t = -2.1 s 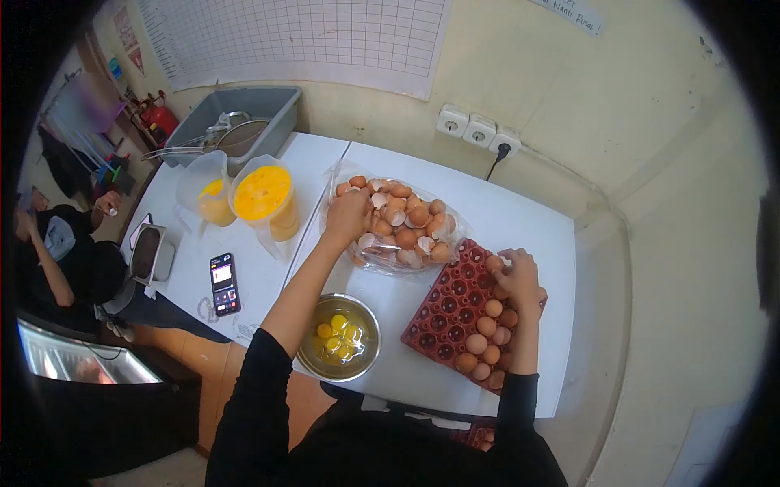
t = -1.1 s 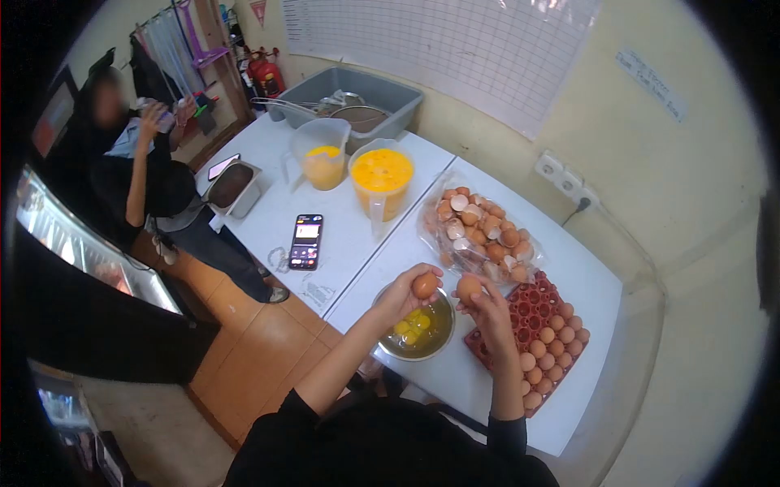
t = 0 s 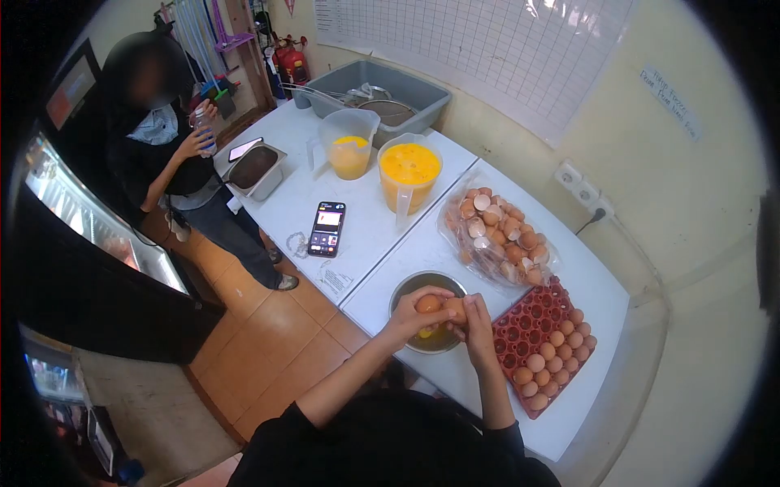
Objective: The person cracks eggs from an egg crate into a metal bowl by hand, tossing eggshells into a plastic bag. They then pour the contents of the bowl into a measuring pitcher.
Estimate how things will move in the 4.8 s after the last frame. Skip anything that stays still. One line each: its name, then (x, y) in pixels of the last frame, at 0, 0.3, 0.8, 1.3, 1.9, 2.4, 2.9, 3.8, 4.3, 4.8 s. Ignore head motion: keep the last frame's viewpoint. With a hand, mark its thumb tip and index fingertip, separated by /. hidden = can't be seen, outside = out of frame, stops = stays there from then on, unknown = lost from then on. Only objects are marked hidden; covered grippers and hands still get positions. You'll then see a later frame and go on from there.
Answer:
dark brown egg: (428, 304) (420, 303) (417, 301) (422, 300) (418, 298) (411, 298) (431, 293) (414, 294) (430, 299) (422, 301)
brown egg: (455, 309) (448, 311) (441, 307) (442, 307) (445, 307) (451, 304) (455, 295) (536, 241) hidden hidden
left hand: (451, 313)/(451, 298) (443, 315)/(440, 302) (438, 314)/(434, 300) (441, 314)/(434, 300) (437, 311)/(433, 295) (422, 307)/(428, 290) (451, 308)/(449, 285) (431, 301)/(431, 291) (445, 305)/(445, 297) (438, 308)/(440, 299)
right hand: (469, 296)/(461, 305) (448, 314)/(449, 307) (440, 313)/(445, 300) (441, 316)/(446, 300) (450, 315)/(453, 295) (463, 318)/(455, 296) (452, 297)/(457, 280) (533, 244)/(536, 229) (524, 371)/(540, 351) (524, 380)/(539, 360)

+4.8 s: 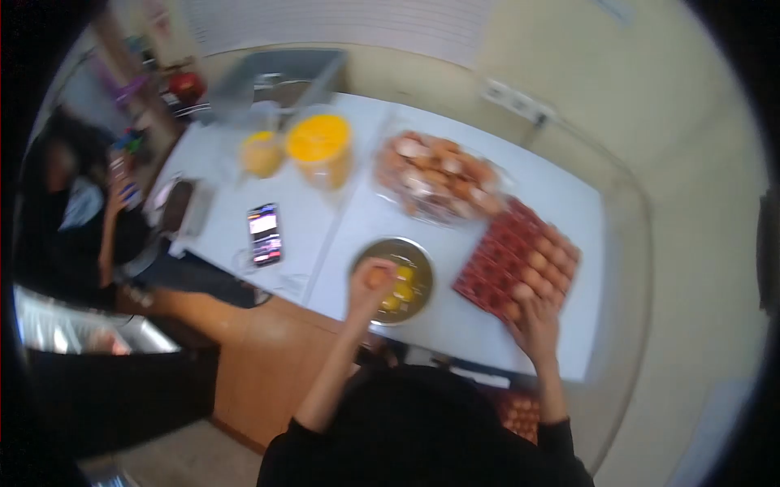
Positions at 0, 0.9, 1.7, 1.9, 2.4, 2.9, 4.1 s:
dark brown egg: (375, 276) (384, 281) (388, 285) (390, 287) (385, 285) (391, 286) hidden
brown egg with white specks: (512, 309) (518, 300) (439, 221) (366, 215) (231, 226) (188, 213) (117, 263)
left hand: (395, 277)/(393, 267) (403, 281)/(401, 273) (407, 286)/(404, 276) (409, 287)/(404, 277) (402, 287)/(394, 265) (411, 289)/(402, 267) (415, 291)/(423, 272)
right hand: (516, 318)/(525, 294) (513, 314)/(532, 295) (433, 241)/(461, 216) (371, 238)/(393, 204) (265, 241)/(268, 207) (230, 229)/(237, 198) (164, 255)/(167, 227)

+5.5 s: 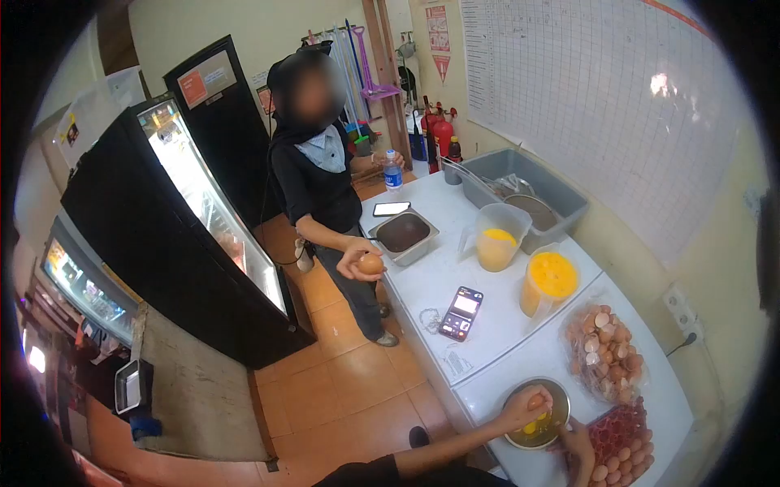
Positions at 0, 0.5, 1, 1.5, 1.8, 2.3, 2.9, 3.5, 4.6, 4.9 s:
round metal bowl: (535, 413) (550, 388) (556, 227) (518, 198) (507, 195) (534, 195) (623, 342) (536, 414) stops
dark brown egg: (535, 402) (551, 386) hidden hidden hidden hidden hidden (528, 410) (540, 418) (535, 417)
light brown egg: (600, 472) (600, 472) (600, 472) (600, 472) (600, 472) (600, 472) (600, 472) (600, 472) (579, 423) (556, 419)
left hand: (549, 405)/(546, 401) (571, 382)/(564, 392) (529, 380)/(534, 390) (508, 385)/(511, 389) (509, 382)/(512, 387) (518, 406)/(520, 409) (500, 400)/(503, 405) (539, 389)/(535, 407) (550, 400)/(553, 413) (547, 402)/(553, 410)
right hand: (554, 429)/(561, 421) (572, 401)/(569, 393) (590, 233)/(589, 232) (533, 189)/(541, 172) (525, 197)/(521, 166) (555, 199)/(562, 189) (638, 367)/(630, 365) (552, 432)/(558, 423) (575, 427)/(595, 416) (547, 425)/(568, 414)

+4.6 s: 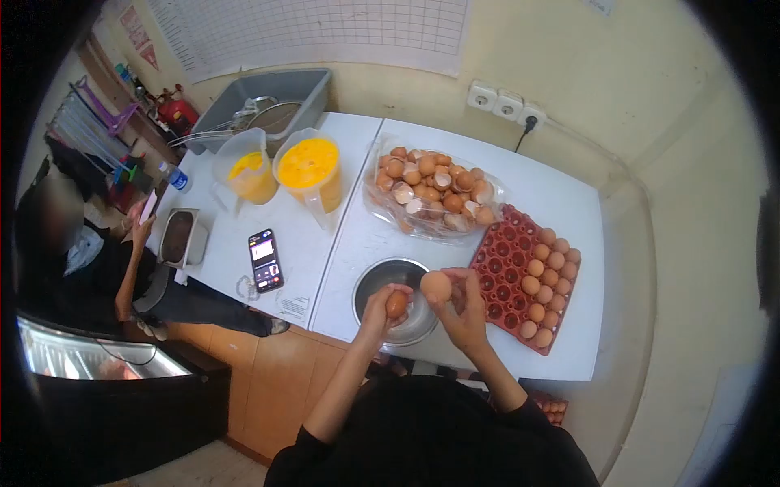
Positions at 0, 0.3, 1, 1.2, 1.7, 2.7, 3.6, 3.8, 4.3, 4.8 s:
dark brown egg: (396, 304) (392, 307) (381, 296) (381, 298) (384, 299) (375, 305) (378, 302) (382, 301) stops
light brown egg: (436, 286) (409, 298) (408, 291) (408, 294) (406, 297) (407, 287) (445, 166) (447, 166) (448, 157) (448, 157)
left hand: (390, 282)/(407, 290) (390, 285)/(406, 286) (406, 295)/(402, 284) (405, 299)/(401, 287) (406, 304)/(401, 287) (389, 304)/(397, 284) (394, 299)/(393, 286) (397, 301)/(397, 287) (400, 297)/(401, 287) (403, 297)/(404, 289)
right hand: (429, 298)/(445, 272) (400, 313)/(411, 289) (410, 295)/(412, 282) (412, 301)/(412, 287) (406, 306)/(407, 287) (425, 298)/(410, 276) (440, 174)/(460, 151) (445, 171)/(464, 158) (543, 274)/(544, 262) (534, 288)/(544, 272)

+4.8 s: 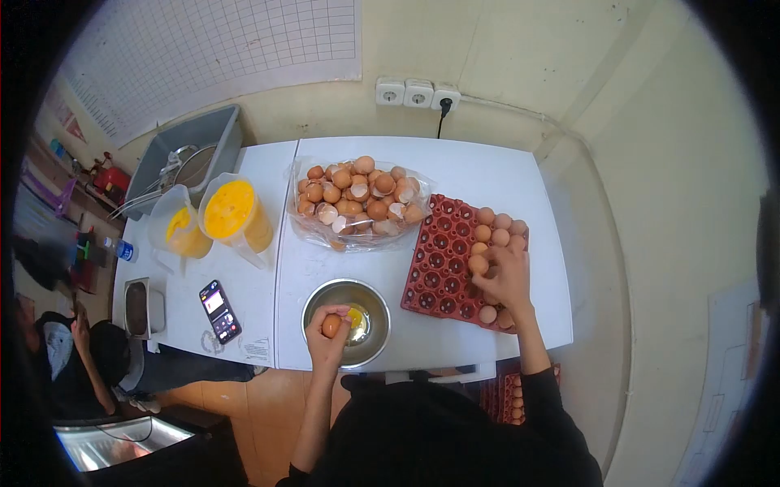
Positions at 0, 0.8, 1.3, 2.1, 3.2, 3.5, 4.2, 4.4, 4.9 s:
dark brown egg: (331, 325) (342, 326) (337, 328) (315, 330) (321, 318) (312, 323) (315, 326) stops
brown egg: (478, 264) (390, 287) (358, 308) (349, 318) (380, 235) (386, 202) hidden hidden hidden
left hand: (347, 319)/(345, 311) (332, 307)/(349, 309) (330, 310)/(344, 301) (339, 331)/(334, 315) (346, 314)/(331, 298) (333, 317)/(323, 307) (336, 324)/(335, 323) (330, 320)/(332, 323) (330, 322)/(330, 318)
right hand: (480, 274)/(486, 255) (378, 307)/(385, 283) (361, 309)/(355, 298) (359, 325)/(349, 304) (364, 245)/(372, 221) (375, 228)/(382, 196) (378, 300)/(374, 290) (362, 309)/(371, 298) (494, 296)/(489, 282)

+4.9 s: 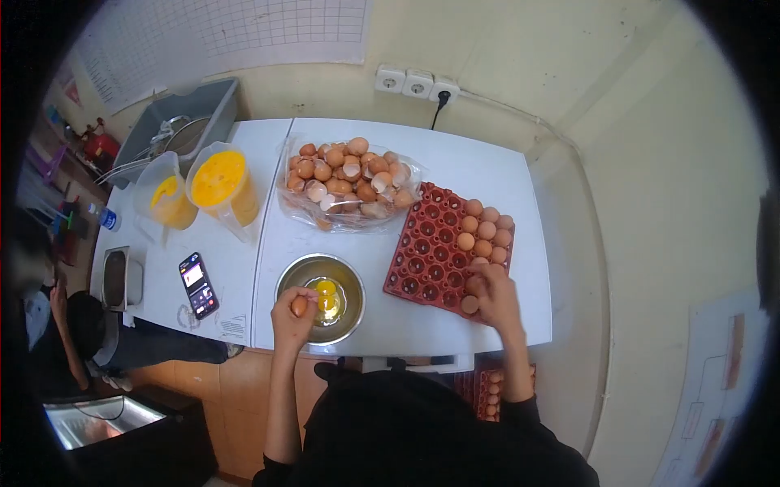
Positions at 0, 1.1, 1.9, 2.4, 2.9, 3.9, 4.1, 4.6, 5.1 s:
dark brown egg: (299, 306) (321, 307) (300, 306) (297, 305) (298, 302) (289, 312) (296, 307) (296, 291) (296, 301)
pale brown egg: (469, 304) (367, 295) (327, 295) (323, 295) (322, 294) (323, 290) (324, 286) (360, 185) hidden
left hand: (312, 300)/(312, 296) (312, 286)/(325, 292) (321, 302)/(317, 285) (322, 305)/(314, 291) (321, 299)/(314, 288) (302, 307)/(299, 290) (315, 300)/(305, 282) (317, 287)/(307, 262) (312, 298)/(307, 279)
right hand: (479, 284)/(475, 270) (373, 288)/(366, 291) (329, 276)/(331, 283) (324, 305)/(327, 287) (321, 304)/(324, 282) (342, 295)/(323, 275) (327, 291)/(321, 269) (345, 195)/(358, 170) (421, 226)/(428, 202)

